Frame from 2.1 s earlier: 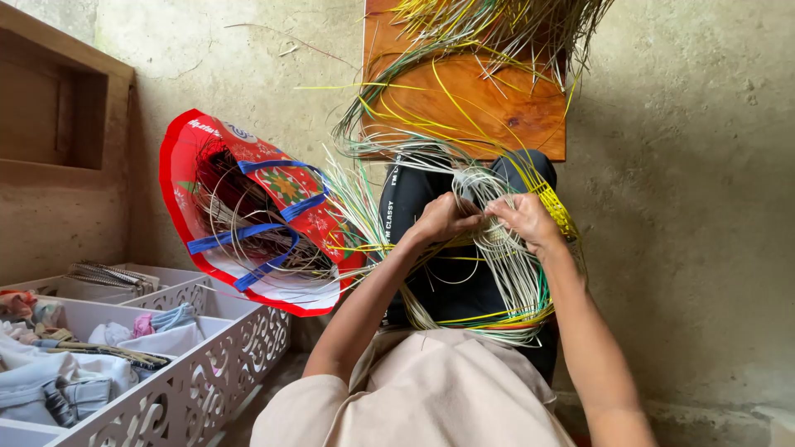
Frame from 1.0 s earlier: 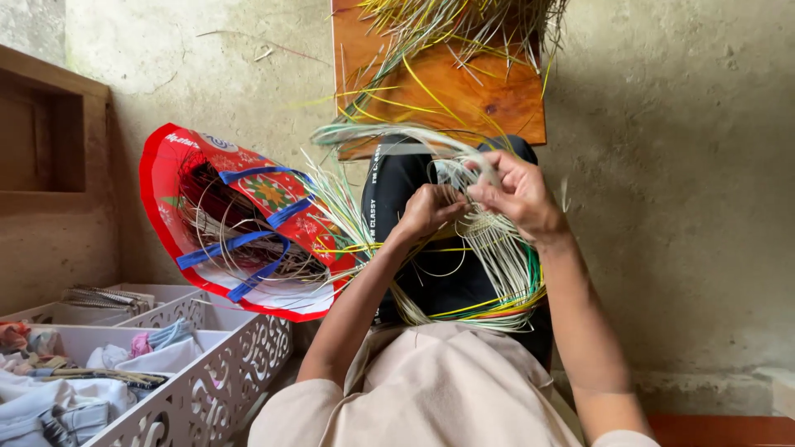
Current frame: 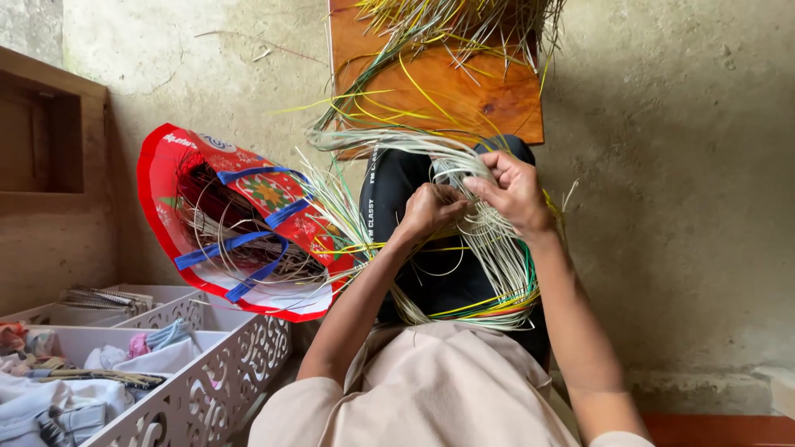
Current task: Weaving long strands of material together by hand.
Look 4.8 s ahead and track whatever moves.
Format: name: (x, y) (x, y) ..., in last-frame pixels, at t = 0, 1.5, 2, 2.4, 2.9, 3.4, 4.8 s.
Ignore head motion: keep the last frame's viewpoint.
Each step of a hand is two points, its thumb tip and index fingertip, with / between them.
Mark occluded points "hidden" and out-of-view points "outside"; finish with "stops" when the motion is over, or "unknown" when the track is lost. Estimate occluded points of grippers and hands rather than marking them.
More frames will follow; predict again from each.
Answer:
left hand: (464, 209)/(463, 209) (470, 206)/(460, 205) (456, 211)/(451, 199) (467, 126)/(455, 133) outside (437, 209)/(424, 184) (479, 202)/(463, 202)
right hand: (465, 182)/(470, 166) (467, 198)/(468, 202) (476, 191)/(483, 192) (478, 194)/(483, 198) (483, 189)/(489, 194) (472, 195)/(482, 200) (485, 200)/(505, 209)

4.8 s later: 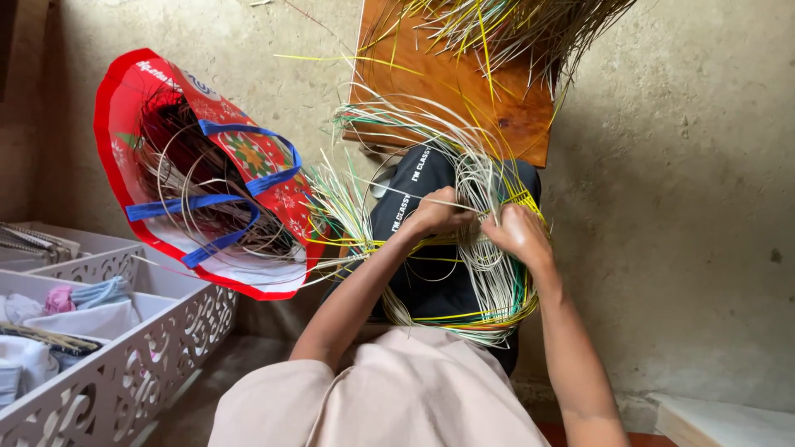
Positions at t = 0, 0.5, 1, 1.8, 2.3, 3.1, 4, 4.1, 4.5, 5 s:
left hand: (480, 218)/(462, 214) (480, 213)/(469, 211) (477, 214)/(461, 216) (484, 213)/(471, 213) (484, 210)/(476, 210) (483, 215)/(474, 213) (487, 211)/(472, 207) (485, 213)/(474, 210) (488, 216)/(483, 216) (495, 215)/(486, 216)
right hand: (489, 218)/(503, 230) (477, 204)/(484, 194) (490, 224)/(498, 234) (489, 219)/(501, 223) (495, 225)/(496, 248) (486, 208)/(505, 214) (491, 217)/(503, 216) (496, 222)/(501, 228) (497, 200)/(514, 210) (487, 191)/(491, 182)

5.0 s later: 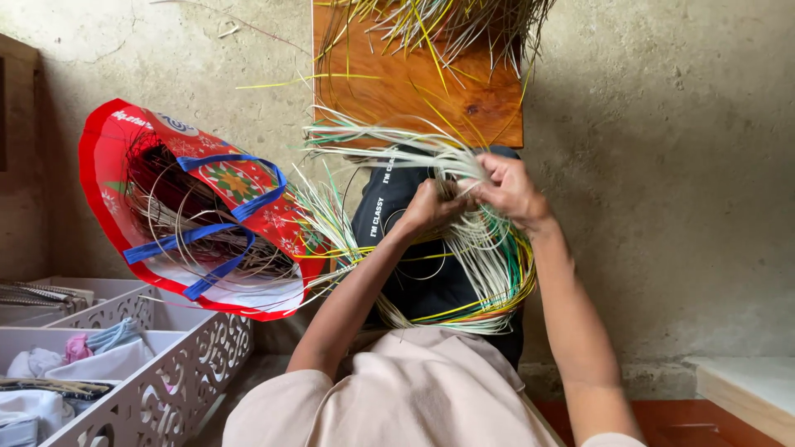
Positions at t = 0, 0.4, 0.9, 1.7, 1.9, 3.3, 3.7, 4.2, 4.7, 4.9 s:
right hand: (457, 184)/(460, 174) (460, 197)/(477, 203) (468, 178)/(480, 174) (472, 205)/(489, 207) (485, 209)/(498, 219) (560, 274)/(496, 162) (495, 199)/(493, 191) (484, 213)/(497, 219) (476, 198)/(481, 204) (468, 185)/(469, 184)

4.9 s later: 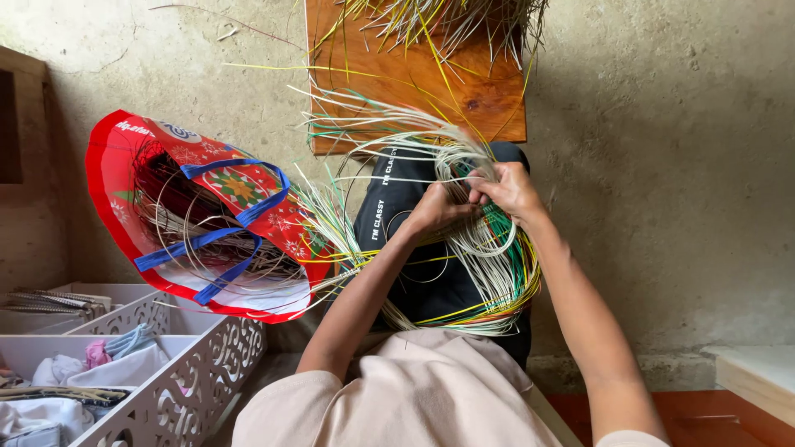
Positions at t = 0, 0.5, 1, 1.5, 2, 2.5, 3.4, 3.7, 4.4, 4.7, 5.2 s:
left hand: (482, 213)/(472, 206) (467, 188)/(461, 189) (475, 205)/(463, 202) (466, 188)/(457, 195) (473, 201)/(463, 200) (474, 195)/(465, 195) (470, 197)/(462, 201) (474, 194)/(462, 196) (473, 194)/(456, 201) (473, 189)/(463, 194) (483, 196)/(468, 198)
right hand: (469, 182)/(470, 181) (470, 205)/(475, 199) (479, 192)/(489, 211) (469, 186)/(480, 187) (466, 190)/(480, 192) (465, 204)/(477, 208) (489, 202)/(501, 210) (478, 207)/(493, 203) (460, 184)/(457, 183) (464, 195)/(472, 185) (487, 189)/(506, 197)

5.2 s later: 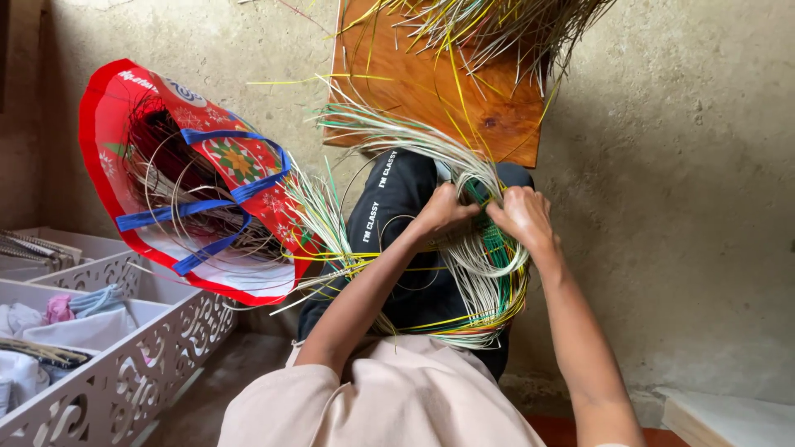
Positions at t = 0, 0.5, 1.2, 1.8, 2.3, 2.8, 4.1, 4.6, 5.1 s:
right hand: (490, 203)/(507, 214) (473, 202)/(496, 202) (496, 202)/(503, 218) (497, 219)/(511, 224) (483, 189)/(488, 166) (499, 211)/(513, 226) (489, 187)/(500, 188) (538, 246)/(502, 193) (540, 242)/(558, 171)

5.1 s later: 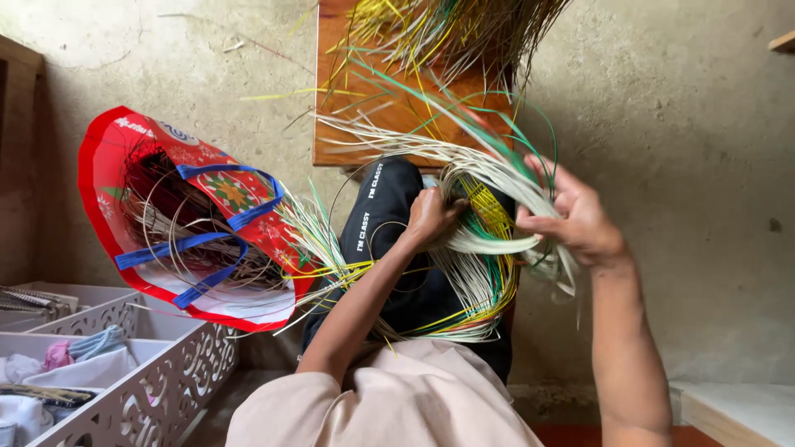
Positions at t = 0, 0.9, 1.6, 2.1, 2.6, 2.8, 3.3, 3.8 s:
partly woven bundle of white, green and yellow strands: (462, 233) (466, 223) (459, 219) (450, 224) (447, 222) (444, 222) (446, 218) (453, 227)
left hand: (467, 202)/(448, 205) (533, 142)/(527, 88) (484, 63)/outside (374, 65)/(376, 60) (333, 49)/(337, 54) outside/(295, 12) (455, 178)/(449, 175) (460, 202)/(453, 204)
right hand: (520, 227)/(529, 160) (534, 228)/(543, 198) (612, 266)/(608, 250) (523, 284)/(525, 298) (557, 318)/(547, 333) (545, 323)/(536, 333) (536, 241)/(538, 234) (472, 243)/(476, 236)

